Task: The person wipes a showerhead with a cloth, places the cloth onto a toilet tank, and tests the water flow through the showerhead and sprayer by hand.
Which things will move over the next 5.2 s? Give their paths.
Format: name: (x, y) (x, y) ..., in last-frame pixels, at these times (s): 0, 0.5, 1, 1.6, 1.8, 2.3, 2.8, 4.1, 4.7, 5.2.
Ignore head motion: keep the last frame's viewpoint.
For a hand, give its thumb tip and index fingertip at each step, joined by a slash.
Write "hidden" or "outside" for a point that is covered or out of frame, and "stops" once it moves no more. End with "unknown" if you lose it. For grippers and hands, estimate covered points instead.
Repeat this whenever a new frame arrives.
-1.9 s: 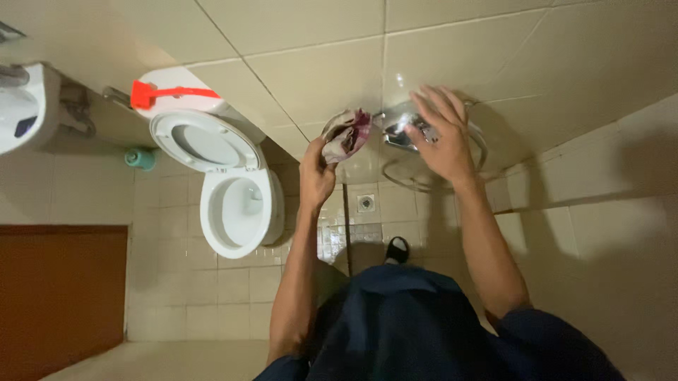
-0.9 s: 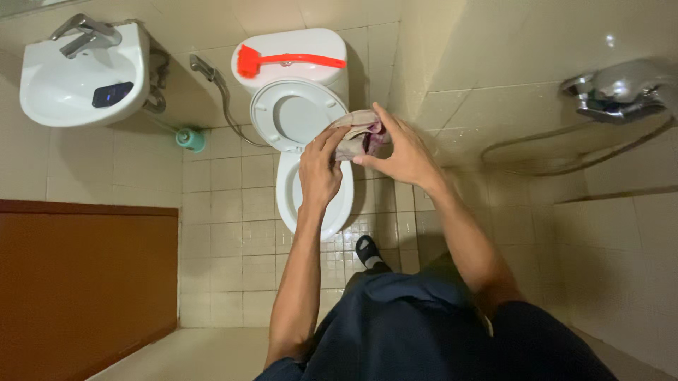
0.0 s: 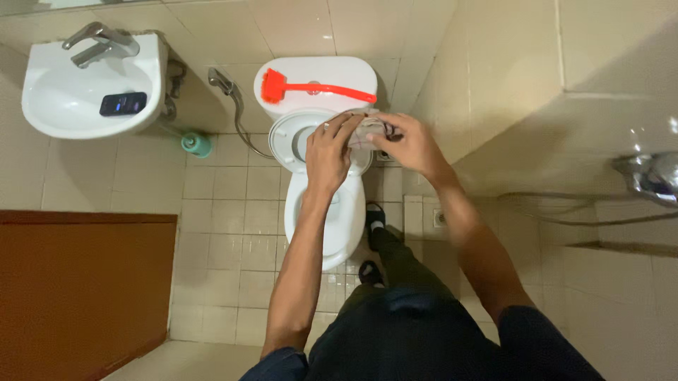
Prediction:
grey-pink cloth: (367, 130) (336, 81) (325, 84) (322, 92) (327, 83) (138, 77) stops
red toilet brush: (309, 88) (309, 88) (309, 88) (308, 120) (307, 114) (291, 117) (124, 103) stops
chrome bidet sprayer: (221, 81) (221, 81) (221, 81) (221, 81) (221, 81) (221, 81) (221, 81) (221, 81) (221, 81) (99, 92)
left hand: (343, 147)/(359, 115) (319, 99)/(316, 69) (304, 96)/(309, 78) (302, 101)/(303, 83) (298, 104)/(304, 84) (276, 121)/(280, 106) (252, 122)/(259, 103) (51, 94)/(65, 83) (74, 102)/(95, 105) (98, 104)/(104, 103)
right hand: (371, 138)/(374, 115) (352, 89)/(354, 74) (336, 93)/(338, 79) (334, 111)/(333, 90) (336, 111)/(339, 89) (319, 153)/(329, 132) (296, 162)/(312, 144) (64, 138)/(89, 126) (76, 134)/(96, 121) (78, 139)/(98, 126)

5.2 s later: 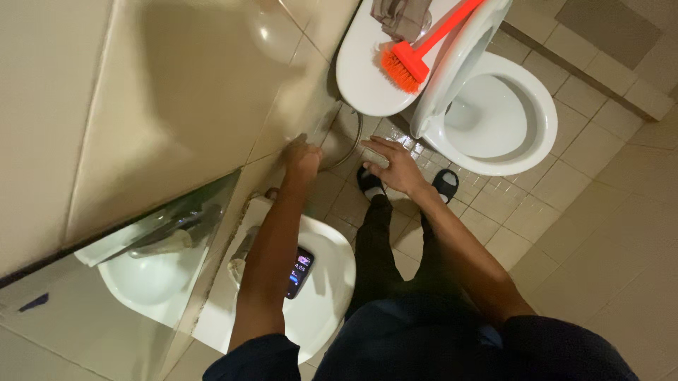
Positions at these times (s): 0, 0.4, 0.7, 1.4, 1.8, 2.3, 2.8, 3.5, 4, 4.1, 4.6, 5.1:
chrome bidet sprayer: (300, 144) (330, 133) (394, 142) (558, 8) outside outside outside outside outside outside outside outside
left hand: (314, 149)/(315, 145) (344, 161)/(337, 146) (401, 168)/(399, 141) outside outside outside outside outside outside outside outside outside
right hand: (366, 168)/(363, 142) (373, 169)/(369, 140) (402, 190)/(396, 147) (597, 97)/(599, 67) outside outside outside outside outside outside outside outside

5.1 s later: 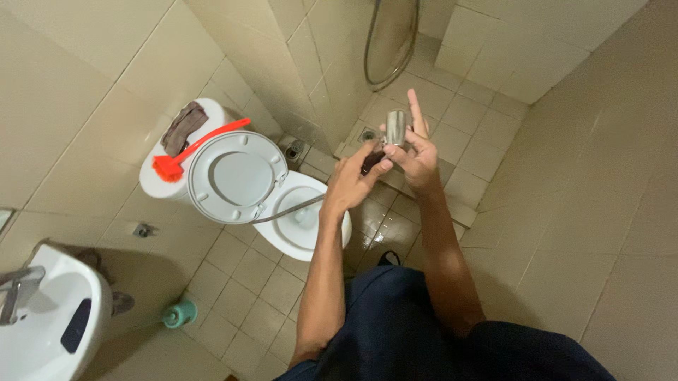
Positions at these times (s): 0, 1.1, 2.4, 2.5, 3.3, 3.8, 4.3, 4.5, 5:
chrome bidet sprayer: (394, 130) (361, 56) (361, 42) (359, 41) (364, 43) (341, 46) (325, 55) (320, 60) (276, 86)
left hand: (393, 163)/(383, 141) (361, 79)/(353, 65) (357, 72)/(353, 51) (356, 71)/(352, 49) (361, 72)/(357, 47) (339, 75)/(336, 52) (331, 85)/(321, 69) (330, 87)/(315, 71) (287, 107)/(274, 96)
right hand: (387, 147)/(382, 127) (377, 80)/(371, 62) (356, 65)/(351, 48) (352, 66)/(352, 47) (350, 72)/(354, 49) (332, 79)/(335, 46) (323, 84)/(319, 66) (320, 86)/(314, 66) (279, 116)/(272, 92)

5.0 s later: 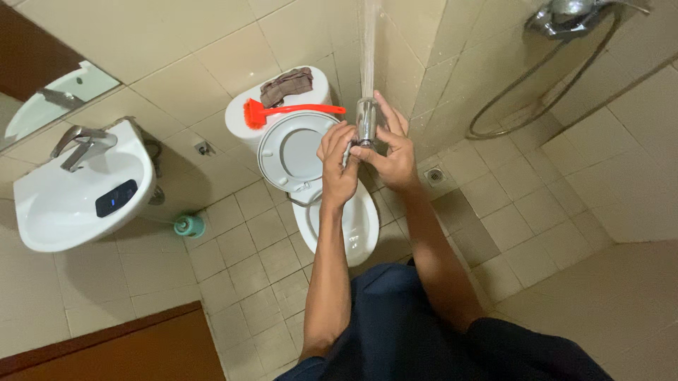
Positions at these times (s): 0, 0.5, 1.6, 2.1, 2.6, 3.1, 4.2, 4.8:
chrome bidet sprayer: (366, 123) (308, 119) (347, 106) (407, 119) (426, 135) (420, 144) (423, 144) (430, 149)
left hand: (364, 149)/(357, 129) (310, 145)/(302, 126) (337, 132)/(339, 117) (394, 144)/(395, 125) (406, 159)/(411, 142) (396, 168)/(406, 150) (392, 167)/(413, 145) (408, 173)/(419, 155)
right hand: (352, 153)/(358, 125) (294, 148)/(300, 119) (328, 132)/(336, 113) (382, 144)/(394, 126) (393, 159)/(409, 139) (387, 167)/(406, 148) (393, 163)/(417, 141) (401, 166)/(422, 148)

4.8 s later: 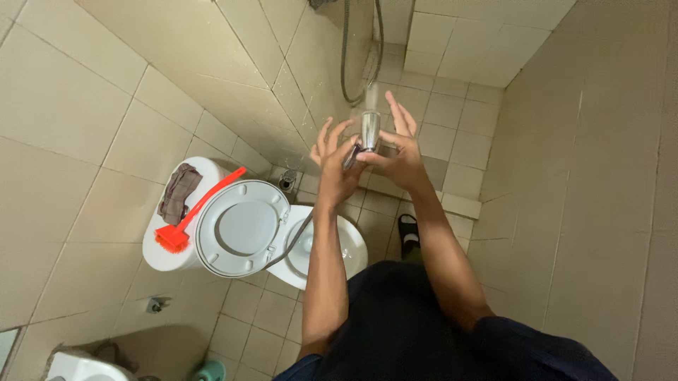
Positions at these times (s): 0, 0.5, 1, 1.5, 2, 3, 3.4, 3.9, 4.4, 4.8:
chrome bidet sprayer: (370, 132) (369, 124) (367, 128) (365, 142) (364, 146) (361, 115) (344, 107) (336, 77) (322, 71) (324, 77)
left hand: (368, 161)/(366, 142) (368, 153)/(362, 135) (366, 156)/(362, 141) (361, 170)/(358, 156) (362, 173)/(360, 161) (367, 143)/(358, 123) (356, 123)/(346, 100) (342, 89)/(331, 69) (331, 81)/(318, 64) (331, 85)/(318, 68)
right hand: (359, 161)/(363, 136) (358, 156)/(362, 132) (357, 158)/(360, 134) (353, 170)/(358, 146) (349, 170)/(356, 143) (353, 144)/(356, 118) (360, 125)/(357, 94) (379, 40)/(370, 2) outside outside

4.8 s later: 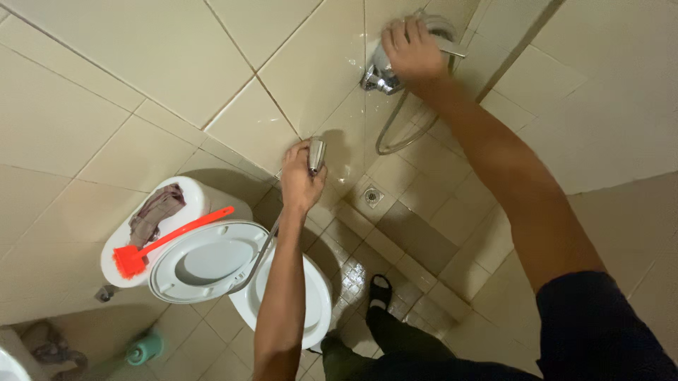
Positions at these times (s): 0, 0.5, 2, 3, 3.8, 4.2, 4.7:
chrome bidet sprayer: (317, 156) (294, 171) (281, 266) (292, 298) (292, 306) (302, 296) (297, 298)
chrome handheld showerhead: (394, 51) hidden (321, 217) (332, 238) (326, 256) (317, 245) (309, 242)
left hand: (323, 166)/(312, 145) (301, 183)/(289, 162) (295, 283)/(277, 260) (306, 299)/(293, 292) (306, 314)/(295, 301) (317, 306)/(304, 300) (312, 307)/(303, 303)

